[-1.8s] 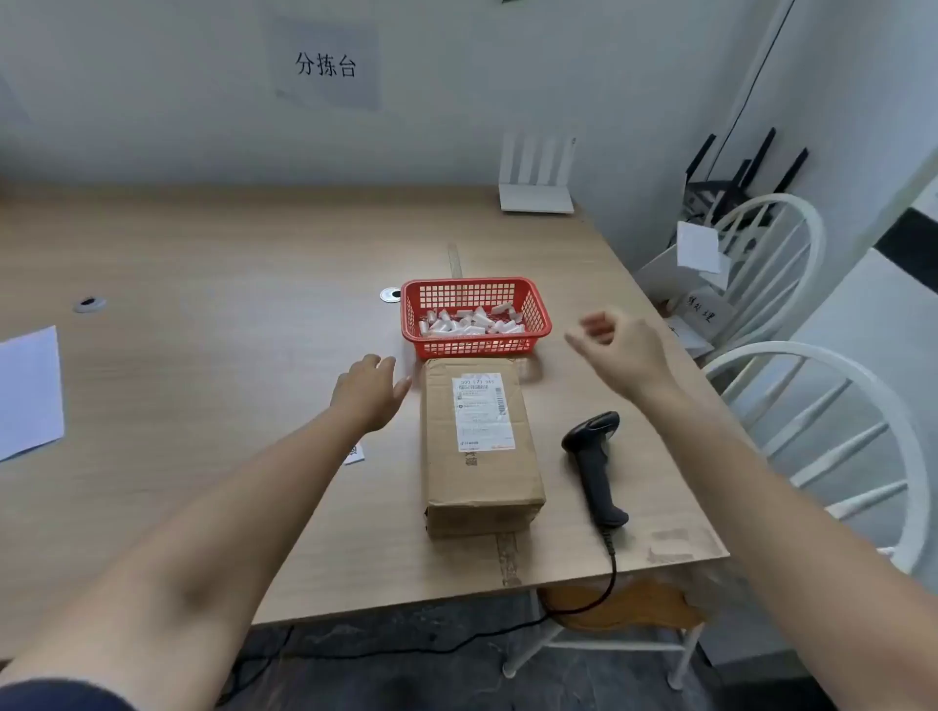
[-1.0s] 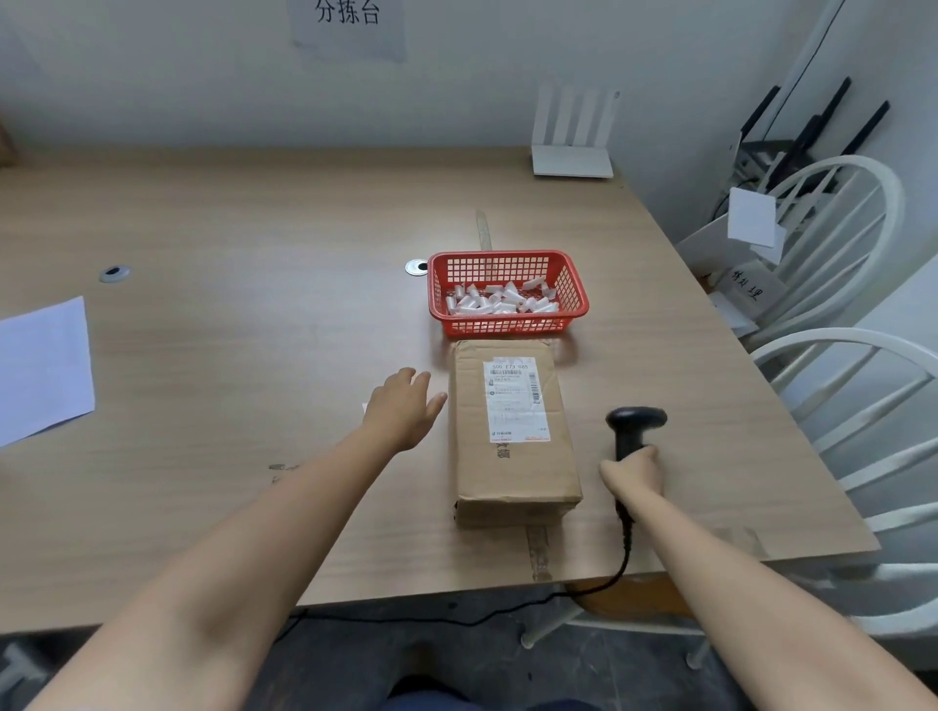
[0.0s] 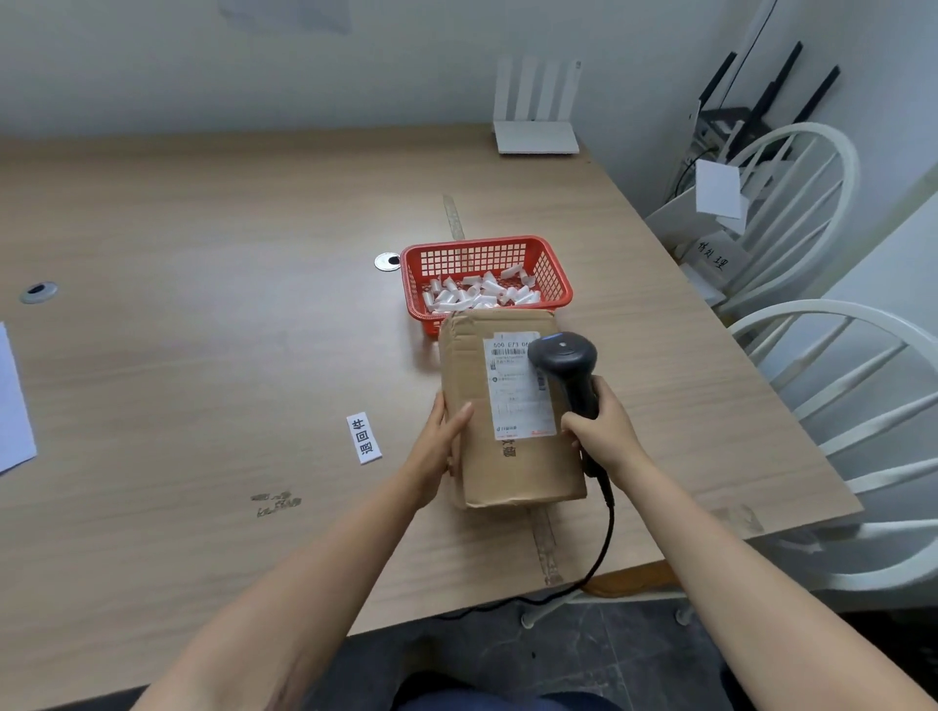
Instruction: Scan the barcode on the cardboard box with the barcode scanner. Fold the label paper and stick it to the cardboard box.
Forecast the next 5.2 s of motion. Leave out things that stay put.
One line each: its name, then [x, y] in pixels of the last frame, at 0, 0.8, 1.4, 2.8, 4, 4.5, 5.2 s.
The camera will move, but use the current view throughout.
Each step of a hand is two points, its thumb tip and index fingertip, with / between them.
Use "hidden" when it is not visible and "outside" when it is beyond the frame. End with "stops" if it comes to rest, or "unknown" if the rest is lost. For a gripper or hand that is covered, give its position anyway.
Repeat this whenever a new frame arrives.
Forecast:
black barcode scanner: [579, 388] [564, 391] [561, 391] [612, 436] [608, 421] stops
cardboard box: [510, 409] [501, 385] [495, 383] [499, 402] stops
white label with black Chinese characters: [363, 437] [363, 437] [363, 437] [363, 437] [369, 434] [372, 425] [396, 323]
left hand: [479, 403]/[466, 382] [489, 405]/[453, 354] [484, 402]/[447, 353] [454, 412]/[428, 400] [366, 441]/[357, 399] [356, 435]/[353, 392] [368, 340]/[373, 343]
right hand: [567, 420]/[564, 394] [536, 406]/[547, 391] [532, 406]/[540, 392] [590, 460]/[634, 435] [371, 439]/[381, 409] [367, 422]/[374, 402] [398, 319]/[431, 293]

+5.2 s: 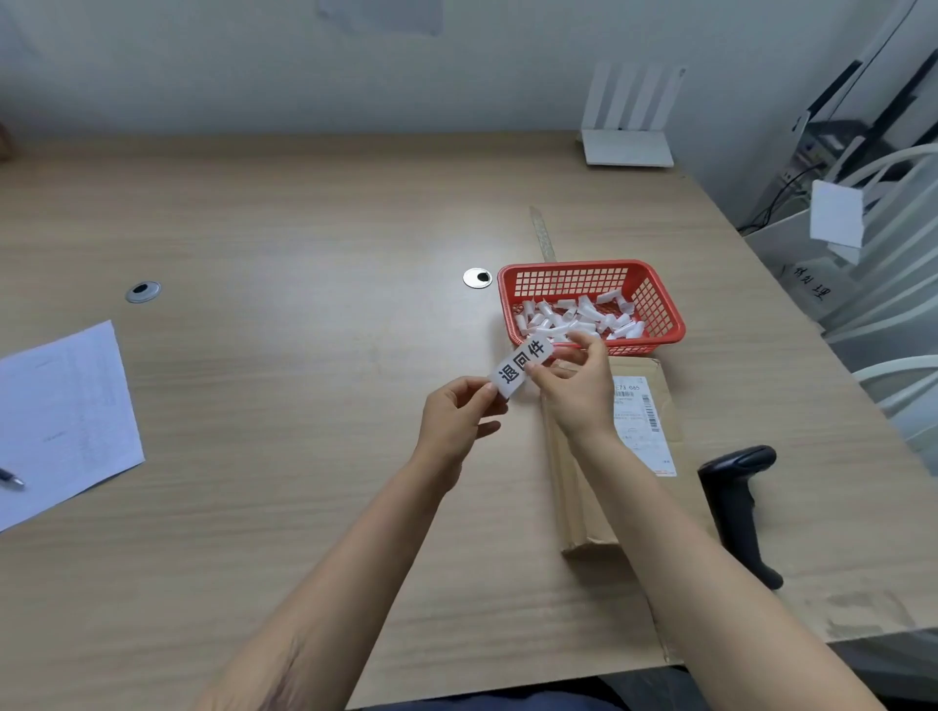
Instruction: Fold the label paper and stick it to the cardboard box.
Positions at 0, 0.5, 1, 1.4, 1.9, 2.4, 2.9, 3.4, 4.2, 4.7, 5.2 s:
white label with black Chinese characters: [522, 364] [571, 340] [581, 337] [581, 342] [583, 348] [589, 356] [589, 364] [593, 362] [611, 349] [621, 351] [608, 349]
left hand: [496, 383]/[506, 389] [541, 351]/[557, 361] [570, 356]/[575, 349] [572, 352]/[585, 351] [579, 353]/[593, 356] [579, 364]/[598, 372] [579, 368]/[596, 372] [581, 366]/[597, 373] [599, 353]/[615, 361] [603, 356]/[616, 360] [596, 356]/[607, 352]
right hand: [528, 361]/[561, 334] [557, 366]/[552, 355] [571, 352]/[564, 339] [578, 350]/[568, 338] [574, 363]/[571, 345] [579, 368]/[575, 361] [583, 362]/[581, 375] [584, 371]/[578, 363] [598, 358]/[598, 358] [605, 353]/[603, 360] [598, 359]/[591, 351]

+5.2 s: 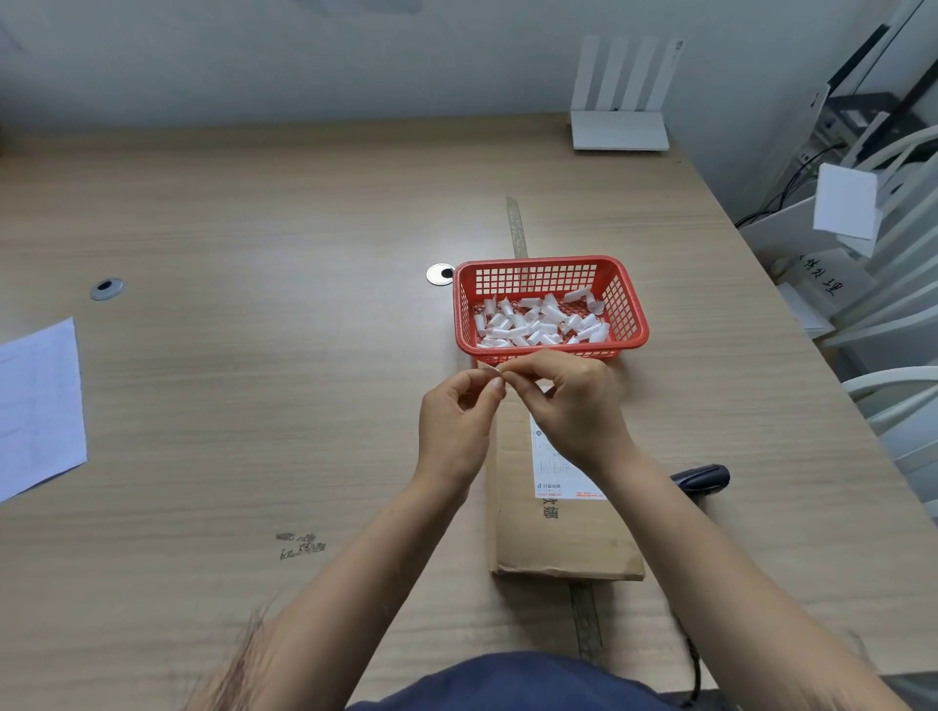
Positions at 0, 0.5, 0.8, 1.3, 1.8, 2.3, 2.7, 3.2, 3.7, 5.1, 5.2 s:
white label with black Chinese characters: [498, 369] [501, 382] [501, 393] [497, 387] [497, 390] [500, 394] [503, 397] [500, 397] [505, 416] [662, 312] [649, 310]
left hand: [503, 372]/[513, 368] [501, 382]/[508, 385] [502, 395]/[509, 398] [500, 389]/[510, 394] [500, 393]/[514, 395] [500, 398]/[509, 399] [506, 395]/[515, 400] [499, 397]/[511, 400] [505, 414]/[511, 418] [521, 302]/[526, 306] [533, 292]/[537, 297]
right hand: [506, 375]/[500, 366] [503, 382]/[505, 381] [504, 392]/[508, 397] [502, 394]/[497, 386] [503, 394]/[497, 384] [504, 391]/[503, 397] [510, 388]/[503, 394] [504, 398]/[497, 392] [508, 412]/[509, 417] [691, 312]/[688, 311] [676, 312]/[677, 312]

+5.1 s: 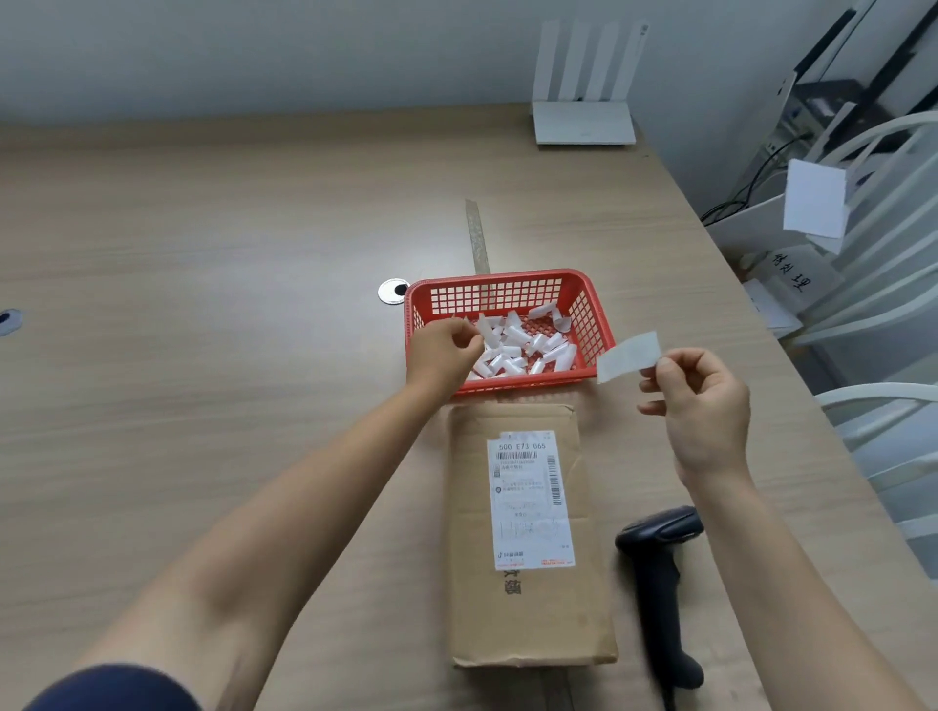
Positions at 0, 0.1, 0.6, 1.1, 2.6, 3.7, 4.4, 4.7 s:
cardboard box: [525, 532] [525, 532] [525, 532] [525, 532] [525, 532] [525, 532] [521, 534] [515, 569]
white label with black Chinese characters: [629, 358] [614, 355] [580, 358] [574, 367] [521, 408] [512, 417] [512, 428] [524, 456]
white label backing paper: [487, 331] [499, 318] [526, 318] hidden hidden hidden hidden hidden
left hand: [474, 337]/[481, 339] [489, 322]/[494, 326] [519, 312]/[518, 308] [549, 370]/[566, 381] [500, 393]/[499, 403] [470, 416]/[454, 390] [494, 556]/[465, 476] [494, 611]/[479, 508]
right hand: [660, 357]/[658, 360] [645, 356]/[645, 359] [603, 359]/[602, 362] [584, 376]/[584, 381] [544, 393]/[550, 399] [567, 417]/[577, 408] [537, 558]/[571, 481] [526, 602]/[578, 521]

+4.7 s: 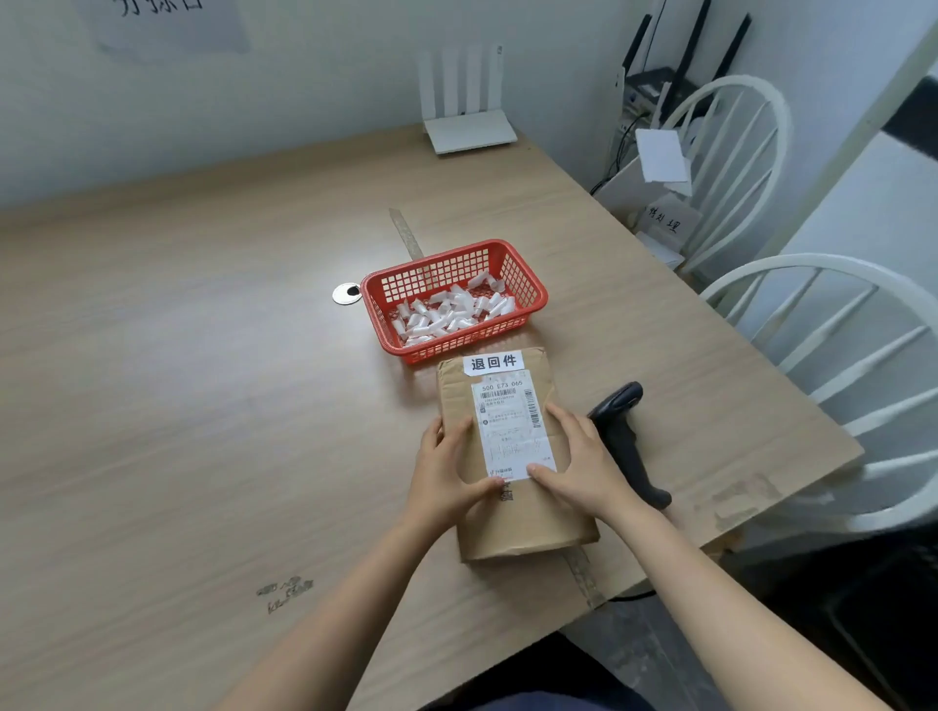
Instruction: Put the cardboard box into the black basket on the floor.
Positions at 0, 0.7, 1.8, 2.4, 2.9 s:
cardboard box: [511, 453] [905, 516] outside outside outside
white label with black Chinese characters: [494, 362] [892, 368] outside outside outside
left hand: [504, 479]/[470, 415] [836, 529]/[810, 418] outside [935, 668]/outside outside
right hand: [526, 465]/[547, 400] [871, 522]/outside outside outside outside

